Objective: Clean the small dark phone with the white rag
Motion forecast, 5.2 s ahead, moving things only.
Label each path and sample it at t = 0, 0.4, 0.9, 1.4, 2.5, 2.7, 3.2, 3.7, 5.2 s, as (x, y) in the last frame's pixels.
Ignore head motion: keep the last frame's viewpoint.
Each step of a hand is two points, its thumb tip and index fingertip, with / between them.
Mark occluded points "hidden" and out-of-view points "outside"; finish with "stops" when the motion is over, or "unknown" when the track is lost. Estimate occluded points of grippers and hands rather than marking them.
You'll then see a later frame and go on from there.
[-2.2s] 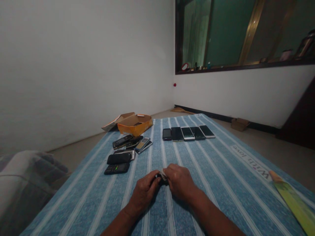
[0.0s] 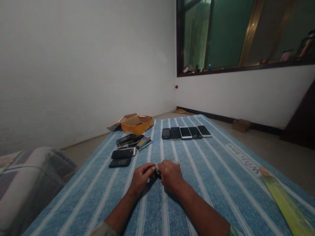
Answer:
small dark phone: (157, 173) (159, 173) (164, 171) (160, 172) (162, 169) (159, 171) (163, 168) (164, 167) (161, 167)
white rag: (158, 169) (159, 168) (170, 166) (161, 170) (170, 166) (160, 169) (171, 165) (178, 169) (161, 163)
left hand: (155, 168)/(157, 167) (158, 168)/(159, 171) (159, 169)/(159, 174) (158, 170)/(160, 174) (157, 170)/(159, 171) (157, 169)/(160, 170) (157, 169)/(159, 170) (157, 168)/(158, 170) (159, 170)/(163, 168)
right hand: (161, 170)/(159, 171) (162, 169)/(159, 170) (173, 165)/(171, 169) (163, 169)/(160, 171) (170, 164)/(166, 167) (163, 168)/(158, 170) (170, 163)/(167, 166) (174, 160)/(172, 163) (164, 163)/(156, 160)

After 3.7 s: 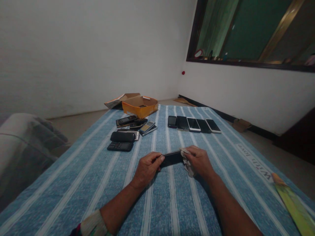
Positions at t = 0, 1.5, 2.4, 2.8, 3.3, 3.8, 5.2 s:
white rag: (187, 162) (173, 155) (169, 157) (176, 163) (178, 164) (172, 159) (177, 165)
left hand: (164, 158)/(164, 160) (167, 162)/(171, 160) (167, 161)/(169, 163) (168, 161)/(170, 163) (168, 161)/(169, 163) stops
right hand: (183, 152)/(180, 155) (176, 156)/(168, 151) (171, 156)/(164, 153) (173, 152)/(169, 149) (178, 147)/(175, 146) (172, 155)/(166, 152) (174, 151)/(173, 148)

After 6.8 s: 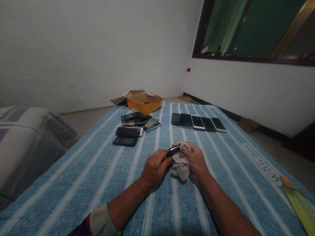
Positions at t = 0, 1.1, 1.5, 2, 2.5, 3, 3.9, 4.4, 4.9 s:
small dark phone: (172, 151) (168, 156) (167, 157) hidden hidden hidden (170, 156) stops
white rag: (181, 163) (171, 160) (176, 159) (169, 165) (169, 166) (172, 168) (181, 164) (169, 165) (181, 164)
left hand: (170, 157)/(172, 160) (168, 159)/(170, 161) (167, 159)/(169, 160) (165, 160)/(166, 166) (166, 159)/(167, 162) (167, 159)/(168, 163) (168, 159)/(167, 162) (166, 158)/(168, 162) (167, 159)/(168, 160)
right hand: (179, 147)/(176, 145) (170, 157)/(168, 157) (177, 150)/(172, 146) (167, 159)/(161, 157) (167, 156)/(164, 158) (172, 154)/(170, 158) (181, 149)/(179, 153) (167, 158)/(165, 159) (182, 149)/(178, 152)

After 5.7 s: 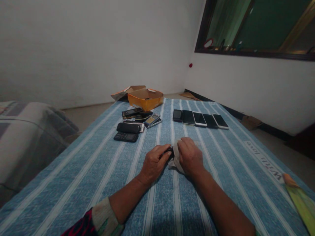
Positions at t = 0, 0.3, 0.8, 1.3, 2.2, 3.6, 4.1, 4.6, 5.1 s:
white rag: (177, 158) (177, 158) (182, 161) (179, 155) (172, 161) (172, 165) stops
left hand: (169, 152)/(173, 146) (168, 152)/(174, 148) (168, 153)/(174, 149) (169, 155)/(176, 150) (168, 157)/(174, 152) (168, 159)/(173, 153) (169, 157)/(172, 151) (170, 158)/(171, 156) (167, 151)/(167, 162)
right hand: (180, 146)/(176, 148) (181, 145)/(174, 143) (193, 142)/(186, 139) (180, 148)/(180, 133) (175, 154)/(170, 153) (170, 153)/(168, 155) (172, 154)/(169, 157) (167, 161)/(168, 157) (171, 155)/(167, 154)

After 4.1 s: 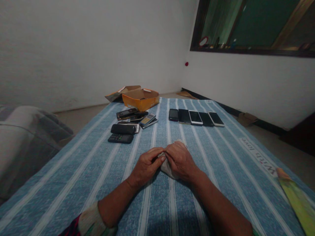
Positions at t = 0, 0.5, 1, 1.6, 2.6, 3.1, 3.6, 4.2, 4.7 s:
white rag: (167, 166) (168, 167) (168, 165) (167, 163) (167, 165) (166, 165) (168, 168) (179, 162) (169, 164)
left hand: (164, 158)/(168, 151) (165, 158)/(167, 156) (162, 151)/(162, 162) (161, 152)/(163, 159) (164, 158)/(167, 155) (164, 158)/(167, 157) (164, 159)/(168, 158) (166, 159)/(167, 160) (164, 160)/(166, 162)
right hand: (167, 154)/(164, 157) (162, 161)/(163, 158) (166, 156)/(162, 154) (167, 154)/(166, 153) (165, 153)/(167, 155) (166, 155)/(163, 155) (163, 155)/(164, 157) (174, 151)/(174, 154) (163, 154)/(167, 156)

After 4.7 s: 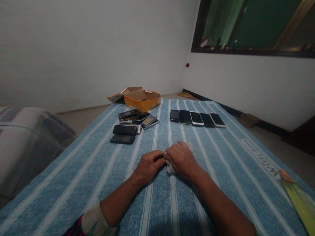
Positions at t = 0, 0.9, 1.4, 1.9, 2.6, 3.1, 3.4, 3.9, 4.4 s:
small dark phone: (169, 157) (170, 157) (171, 156) (172, 155) (171, 153) (164, 154) (163, 153) (164, 153) (163, 156)
white rag: (170, 165) (186, 160) (188, 158) (191, 157) (187, 155) (174, 162) (172, 164) (174, 161) (174, 159)
left hand: (165, 161)/(167, 163) (166, 158)/(166, 161) (165, 158)/(166, 160) (165, 158)/(165, 160) (164, 156)/(164, 156) (166, 157)/(168, 151) (165, 157)/(168, 153) (162, 151)/(164, 150) (163, 152)/(166, 151)
right hand: (164, 155)/(168, 157) (180, 149)/(183, 155) (183, 148)/(183, 153) (184, 145)/(183, 147) (183, 142)/(181, 143) (170, 152)/(167, 153) (169, 153)/(166, 154) (171, 147)/(168, 148) (171, 148)/(168, 146)

